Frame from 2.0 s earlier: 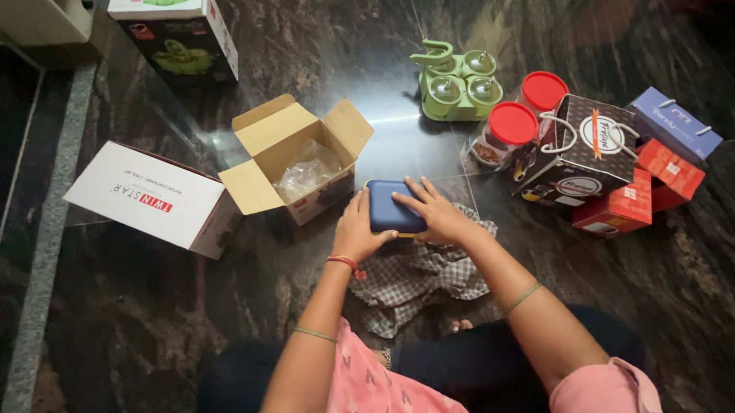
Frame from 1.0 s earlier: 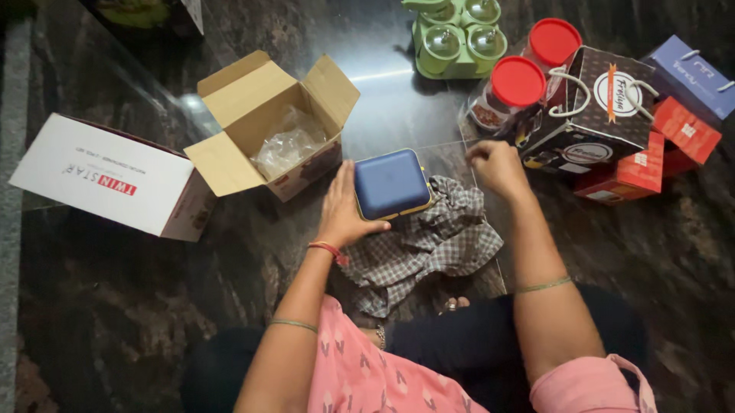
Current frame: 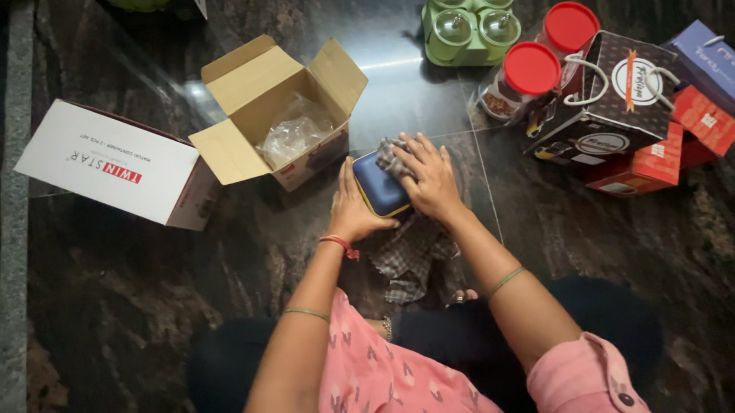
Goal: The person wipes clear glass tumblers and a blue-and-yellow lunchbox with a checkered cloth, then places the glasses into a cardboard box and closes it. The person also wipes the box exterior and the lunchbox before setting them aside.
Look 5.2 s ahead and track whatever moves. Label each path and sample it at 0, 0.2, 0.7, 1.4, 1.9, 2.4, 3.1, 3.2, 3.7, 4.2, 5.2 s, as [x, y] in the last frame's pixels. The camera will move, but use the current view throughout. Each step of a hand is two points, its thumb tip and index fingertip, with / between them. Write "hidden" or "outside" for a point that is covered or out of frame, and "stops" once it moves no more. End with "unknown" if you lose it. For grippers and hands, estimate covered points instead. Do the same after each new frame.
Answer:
blue-and-yellow lunchbox: [386, 184] [385, 183] [397, 156] [391, 179] [389, 177] [388, 176] [386, 175] [390, 175] [393, 177] [386, 178] [408, 195]
checkered cloth: [411, 235] [409, 234] [433, 194] [445, 210] [424, 218] [435, 186] [452, 196] [449, 198] [430, 218] [431, 217] [434, 232]
left hand: [396, 225]/[346, 156] [393, 222]/[346, 159] [394, 215]/[362, 170] [393, 224]/[345, 161] [391, 222]/[342, 160] [392, 217]/[347, 159] [390, 221]/[344, 157] [390, 220]/[343, 156] [389, 221]/[344, 156] [391, 219]/[344, 158] [413, 227]/[362, 165]
right hand: [401, 178]/[395, 148] [393, 161]/[390, 140] [359, 185]/[355, 161] [417, 185]/[426, 169] [412, 135]/[414, 133] [359, 168]/[360, 153] [406, 182]/[407, 168] [428, 164]/[425, 159] [438, 160]/[432, 156] [407, 155]/[409, 137] [400, 155]/[409, 158]

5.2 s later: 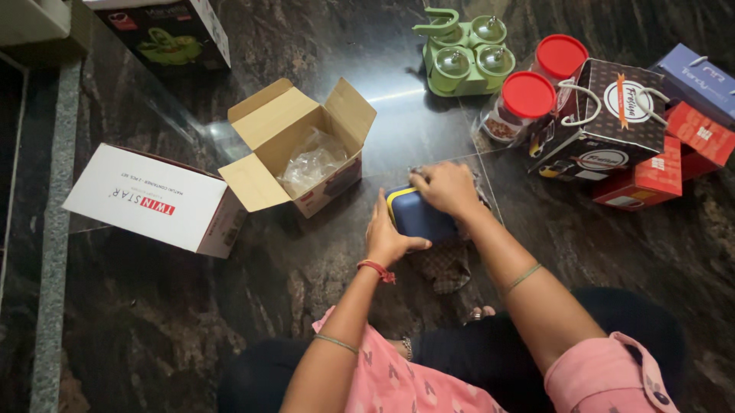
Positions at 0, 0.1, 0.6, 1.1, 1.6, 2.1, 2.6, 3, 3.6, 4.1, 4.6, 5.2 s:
blue-and-yellow lunchbox: [420, 215] [416, 216] [412, 207] [408, 200] [410, 196] [387, 190] [388, 180] [396, 197] [391, 183] [397, 196] [401, 195] [377, 204]
checkered cloth: [450, 250] [450, 243] [472, 202] [456, 231] [450, 228] [458, 209] [450, 222] [459, 223] [453, 224] [462, 221] [458, 227] [450, 218]
left hand: [428, 245]/[375, 188] [428, 245]/[376, 187] [430, 237]/[382, 183] [417, 215]/[363, 185] [419, 232]/[367, 177] [396, 203]/[355, 183] [388, 195]/[352, 185] [401, 207]/[360, 186] [386, 196]/[350, 190] [403, 206]/[359, 186] [407, 231]/[366, 177] [410, 234]/[366, 174]
right hand: [411, 177]/[420, 178] [404, 187]/[410, 181] [409, 191]/[414, 177] [439, 171]/[430, 173] [462, 164]/[455, 162] [402, 192]/[416, 168] [396, 222]/[407, 201] [434, 179]/[429, 173] [391, 231]/[400, 203] [443, 198]/[440, 181] [428, 177]/[422, 174] [418, 198]/[406, 183]

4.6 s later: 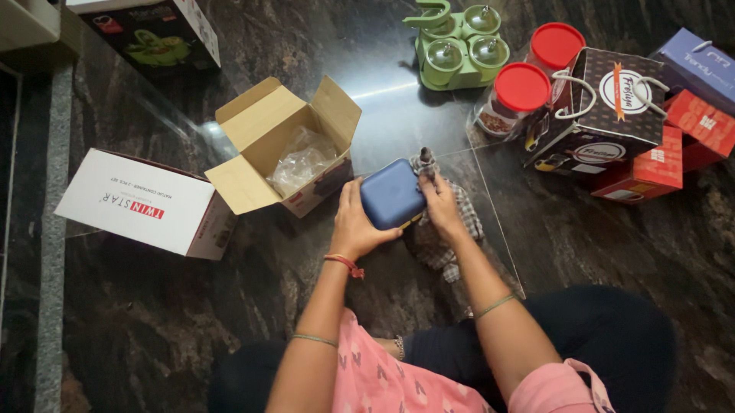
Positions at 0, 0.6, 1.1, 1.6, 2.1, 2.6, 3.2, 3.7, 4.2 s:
blue-and-yellow lunchbox: [393, 195] [369, 204] [372, 203] [377, 203] [371, 197] [372, 193] [376, 217] [368, 228] [361, 197]
checkered cloth: [452, 226] [443, 218] [442, 216] [444, 217] [440, 221] [437, 224] [429, 239] [431, 225] [430, 228]
left hand: [399, 231]/[358, 177] [403, 234]/[357, 175] [392, 245]/[360, 174] [401, 237]/[369, 175] [393, 217]/[352, 175] [390, 211]/[348, 175] [395, 248]/[380, 190] [371, 193]/[335, 190] [390, 219]/[363, 185]
right hand: [422, 176]/[416, 174] [411, 198]/[399, 183] [397, 193]/[397, 178] [412, 187]/[402, 199] [401, 206]/[398, 200] [400, 232]/[402, 234] [406, 193]/[399, 190] [395, 205]/[387, 204] [395, 197]/[393, 179]

